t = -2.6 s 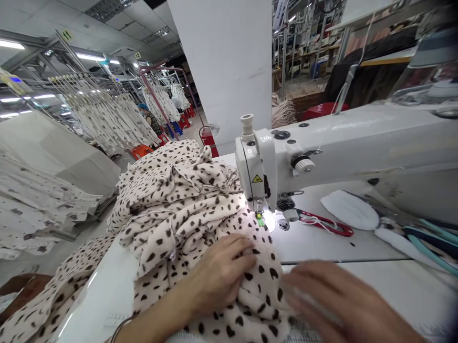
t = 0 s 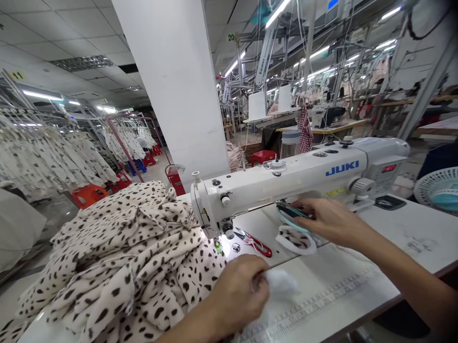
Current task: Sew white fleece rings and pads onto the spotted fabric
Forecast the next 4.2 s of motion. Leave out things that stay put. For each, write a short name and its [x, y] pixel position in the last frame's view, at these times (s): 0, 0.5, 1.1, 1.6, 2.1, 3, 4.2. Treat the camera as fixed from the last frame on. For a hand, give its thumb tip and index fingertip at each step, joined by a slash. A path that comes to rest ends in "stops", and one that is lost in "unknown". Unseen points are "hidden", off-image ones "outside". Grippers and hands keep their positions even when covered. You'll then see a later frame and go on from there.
white fleece pad with spotted center: [280, 284] [204, 264] [204, 271] hidden hidden hidden hidden
white fleece pad with spotted center: [296, 239] [296, 239] [266, 275] [211, 290] [209, 285] [203, 291] [202, 282]
large teal-handled scissors: [292, 213] [261, 218] stops
left hand: [261, 281]/[268, 284] [203, 250]/[206, 260] [211, 263]/[220, 262] [197, 260]/[228, 281] [207, 284]/[221, 301] [203, 278]/[219, 289] [205, 257]/[209, 261]
right hand: [293, 213]/[288, 208] [271, 217]/[268, 216] [268, 268]/[258, 268] [207, 279]/[222, 285] [205, 277]/[220, 279] [215, 267]/[210, 262] [205, 300]/[204, 292]

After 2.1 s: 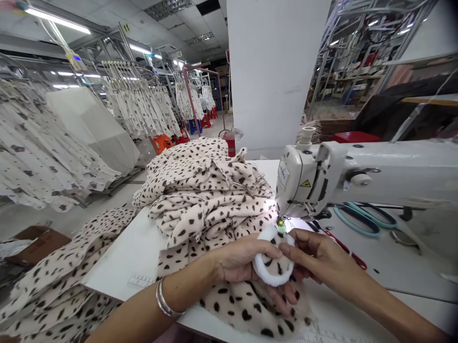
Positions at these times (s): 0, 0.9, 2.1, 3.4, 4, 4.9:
white fleece pad with spotted center: [274, 255] [269, 258] [266, 249] [275, 249] [268, 252] [270, 255]
left hand: [283, 257]/[297, 281] [285, 251]/[296, 269] [279, 229]/[280, 234] [303, 257]/[291, 244] [288, 241]/[284, 244] [267, 229]/[290, 248]
right hand: [277, 248]/[288, 256] [289, 244]/[280, 235] [271, 267]/[270, 259] [292, 245]/[293, 259] [281, 239]/[291, 257] [278, 260]/[271, 263]

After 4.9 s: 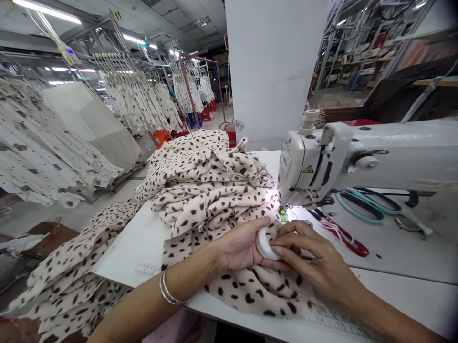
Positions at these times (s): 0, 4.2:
white fleece pad with spotted center: [270, 242] [317, 296]
large teal-handled scissors: [364, 204] outside
left hand: [268, 218]/[291, 235] [346, 316]/[333, 287]
right hand: [278, 246]/[272, 249] [448, 275]/[441, 260]

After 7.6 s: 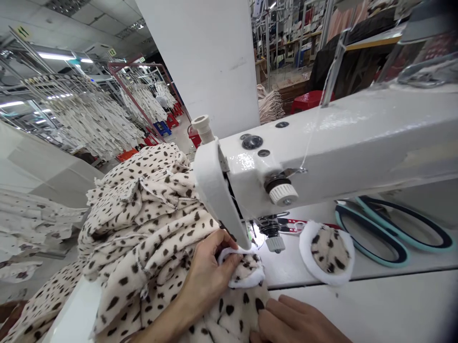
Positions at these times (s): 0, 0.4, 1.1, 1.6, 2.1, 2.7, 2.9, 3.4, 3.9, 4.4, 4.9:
cream fabric with dark spots: [161, 248] [161, 251] [147, 261] [146, 264] [129, 268] [144, 253] [146, 252] [146, 249] [146, 254] [146, 258] [146, 250]
white fleece pad with spotted center: [327, 252] [327, 252] [351, 229] [368, 213] [380, 233] stops
white fleece pad with spotted center: [242, 268] [245, 266] [249, 278] [251, 271] [249, 272] [251, 270] [248, 262] [246, 257] [247, 256] [247, 252] [241, 248]
red thread snips: [295, 226] [295, 226] [299, 221] [303, 218] [313, 224] [290, 245] [282, 252] [281, 249] [279, 243] [279, 240] [282, 245]
left hand: [234, 255]/[234, 252] [235, 255]/[236, 253] [241, 273]/[258, 267] [249, 280]/[259, 273] [249, 279]/[257, 274] [249, 276]/[254, 265] [245, 270]/[252, 259] [242, 263]/[250, 255] [243, 261]/[251, 255] [242, 258]/[249, 253] [239, 261]/[252, 259]

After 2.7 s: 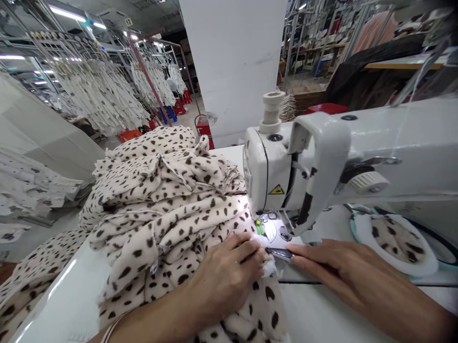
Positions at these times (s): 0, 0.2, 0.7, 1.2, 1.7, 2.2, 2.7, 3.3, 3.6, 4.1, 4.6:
cream fabric with dark spots: [180, 224] [181, 224] [181, 222] [183, 222] [183, 222] [182, 220] [182, 219] stops
white fleece pad with spotted center: [266, 260] [263, 252] [261, 247] [262, 246] [262, 243] [257, 238] [259, 237] [259, 239] hidden hidden hidden
red thread snips: [298, 244] [289, 249] [288, 245] [288, 243] [289, 241] [293, 244] [294, 239] [296, 245] [296, 239] [320, 233] [311, 219]
left hand: [264, 265]/[269, 256] [260, 260]/[267, 250] [258, 252]/[266, 246] [258, 251]/[266, 247] [257, 248]/[263, 244] [255, 250]/[267, 251] [253, 241]/[261, 244] [253, 247]/[264, 248] [254, 239]/[263, 248] [249, 230]/[260, 239] [247, 231]/[257, 241]

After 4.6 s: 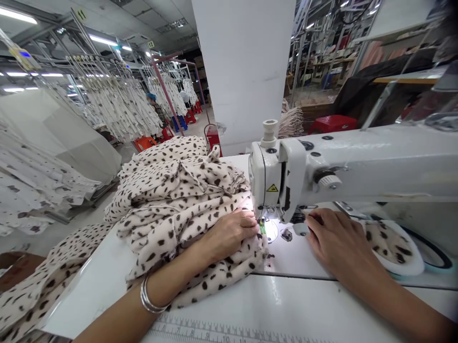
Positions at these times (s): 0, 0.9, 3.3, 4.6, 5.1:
cream fabric with dark spots: [196, 212] [181, 227] [200, 225] [195, 221] [197, 213]
white fleece pad with spotted center: [390, 244] [390, 244] [390, 244] [348, 250] [251, 254]
white fleece pad with spotted center: hidden [235, 269] hidden hidden [246, 212]
red thread snips: [308, 219] hidden [325, 223] stops
left hand: [251, 228]/[260, 237] [225, 259]/[249, 239] [243, 260]/[262, 251] [270, 257]/[266, 238] [244, 248]/[244, 250]

